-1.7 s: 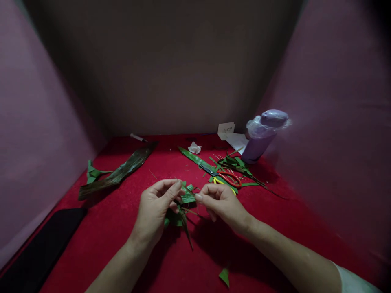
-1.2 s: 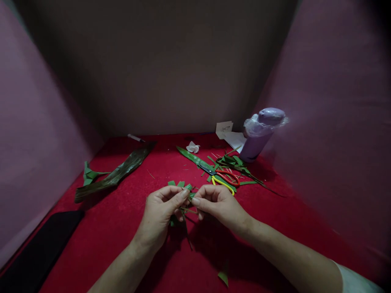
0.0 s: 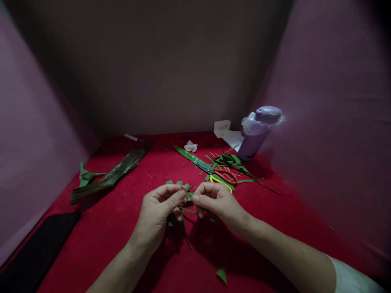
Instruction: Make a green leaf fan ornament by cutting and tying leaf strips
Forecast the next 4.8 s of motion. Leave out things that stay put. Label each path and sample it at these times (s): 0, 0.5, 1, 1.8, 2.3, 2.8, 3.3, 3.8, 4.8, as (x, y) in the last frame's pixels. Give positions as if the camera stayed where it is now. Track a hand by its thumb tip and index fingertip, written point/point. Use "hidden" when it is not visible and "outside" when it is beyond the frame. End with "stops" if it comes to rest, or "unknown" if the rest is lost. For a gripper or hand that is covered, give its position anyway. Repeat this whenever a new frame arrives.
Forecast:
scissors with yellow and red handles: (217, 176) (215, 177) (213, 174) (198, 206) (196, 209) (196, 209) (206, 189) (200, 209) (210, 179)
thin brownish leaf strip: (189, 210) (198, 212) (193, 212) hidden hidden hidden (188, 213) (187, 213) (190, 215)
left hand: (185, 192)/(186, 192) (183, 190)/(182, 193) (181, 190)/(182, 195) (177, 189)/(176, 193) (178, 190)/(179, 194) stops
right hand: (190, 197)/(196, 205) (222, 178)/(221, 177) (212, 181)/(210, 165) (190, 240)/(190, 191) (188, 238)/(188, 193) (188, 228)/(187, 196) (198, 212)/(198, 181) (194, 248)/(191, 199) (209, 184)/(207, 171)

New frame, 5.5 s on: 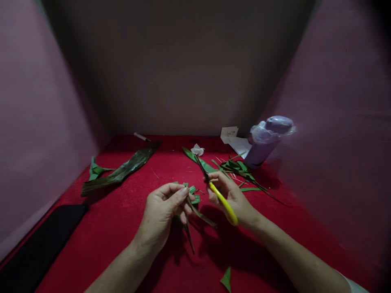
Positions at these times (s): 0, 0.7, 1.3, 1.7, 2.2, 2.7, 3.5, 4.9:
scissors with yellow and red handles: (214, 189) (219, 194) (219, 191) (215, 207) stops
thin brownish leaf strip: (199, 214) (204, 209) (207, 216) (200, 208) (197, 209) (200, 207) (200, 206) (197, 211)
left hand: (189, 188)/(190, 193) (200, 197)/(202, 199) (198, 197)/(195, 200) (190, 191)/(187, 193) (191, 191)/(190, 193) (189, 191)/(189, 190) (188, 190)/(190, 193) (183, 187)/(184, 188)
right hand: (206, 197)/(207, 182) (203, 204)/(207, 189) (207, 205)/(209, 185) (203, 232)/(204, 195) (200, 213)/(203, 194) (201, 232)/(203, 196) (201, 227)/(205, 202) (205, 220)/(208, 204)

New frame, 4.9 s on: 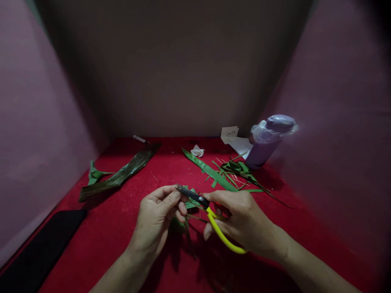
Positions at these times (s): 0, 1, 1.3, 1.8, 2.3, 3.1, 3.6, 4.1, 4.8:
scissors with yellow and red handles: (212, 215) (212, 215) (212, 215) (221, 191) (219, 175) (230, 185) stops
green leaf fan ornament: (189, 205) (189, 205) (189, 205) (189, 205) (189, 205) (189, 205) (189, 205) (189, 205) (174, 216)
left hand: (181, 192)/(182, 192) (182, 191)/(182, 192) (182, 191)/(182, 192) (182, 192)/(181, 195) (188, 196)/(185, 200) (192, 198)/(190, 203) (188, 195)/(189, 200) (154, 180)/(151, 178) (158, 210)/(156, 197)
right hand: (204, 227)/(208, 209) (207, 216)/(212, 215) (208, 216)/(213, 217) (212, 194)/(218, 185) (216, 187)/(212, 188) (191, 208)/(199, 215) (193, 205)/(199, 213) (200, 202)/(206, 209) (194, 204)/(189, 203)

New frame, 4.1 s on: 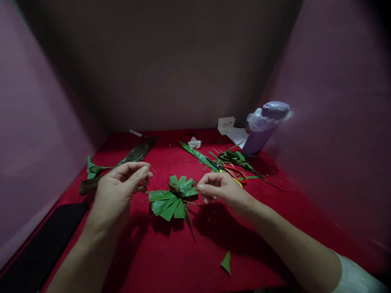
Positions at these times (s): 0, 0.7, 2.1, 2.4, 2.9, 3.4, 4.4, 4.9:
green leaf fan ornament: (175, 199) (174, 200) (199, 197) (203, 203) stops
left hand: (150, 169)/(148, 167) (158, 199)/(155, 187) (191, 197)/(185, 195) (192, 198)/(184, 198) (189, 195)/(182, 199) (186, 195)/(180, 199) (187, 198)/(187, 197) (183, 198)/(182, 190)
right hand: (197, 188)/(203, 194) (192, 192)/(187, 191) (195, 193)/(197, 192) (193, 196)/(196, 193) unknown

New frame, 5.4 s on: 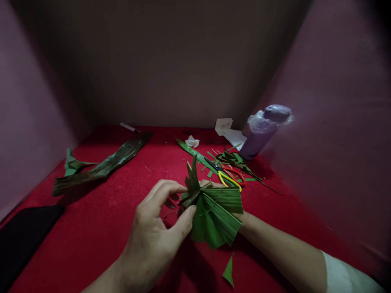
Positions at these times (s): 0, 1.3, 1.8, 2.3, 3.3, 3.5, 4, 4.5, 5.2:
green leaf fan ornament: (212, 208) hidden hidden (206, 198) (206, 209) (205, 211) (205, 213) (205, 211) (201, 208)
left hand: (190, 205)/(189, 194) (182, 210)/(186, 196) (186, 209)/(193, 204) (194, 208)/(191, 201) (188, 208)/(192, 200) (188, 207)/(193, 203) (185, 208)/(190, 205) (188, 208)/(192, 201) (187, 204)/(193, 204)

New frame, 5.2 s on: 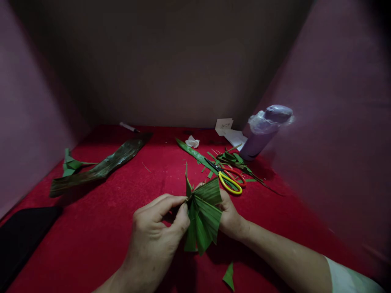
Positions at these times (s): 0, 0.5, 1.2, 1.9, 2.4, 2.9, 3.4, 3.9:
right hand: (197, 206)/(191, 206) (197, 206)/(195, 208) (200, 205)/(199, 208) (196, 205)/(191, 201) (196, 204)/(191, 204) (198, 208)/(194, 210) (196, 206)/(190, 203) (198, 210)/(196, 213)

